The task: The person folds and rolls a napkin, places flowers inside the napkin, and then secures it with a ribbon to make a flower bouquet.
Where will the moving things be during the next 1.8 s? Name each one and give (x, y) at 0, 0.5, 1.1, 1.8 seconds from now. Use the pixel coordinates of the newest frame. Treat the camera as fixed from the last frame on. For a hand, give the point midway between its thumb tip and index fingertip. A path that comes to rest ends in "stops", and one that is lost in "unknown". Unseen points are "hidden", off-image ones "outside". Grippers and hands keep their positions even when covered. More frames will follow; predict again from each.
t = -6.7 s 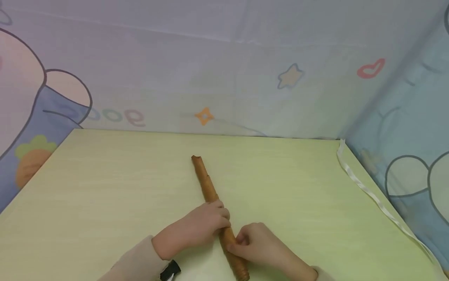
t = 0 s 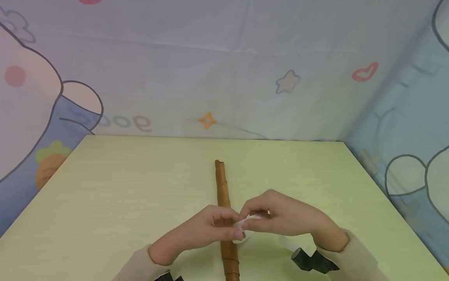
white ribbon: (244, 222) (239, 213) (231, 190) hidden
left hand: (242, 225) (227, 214) (206, 189) unknown
right hand: (240, 222) (246, 208) (254, 187) unknown

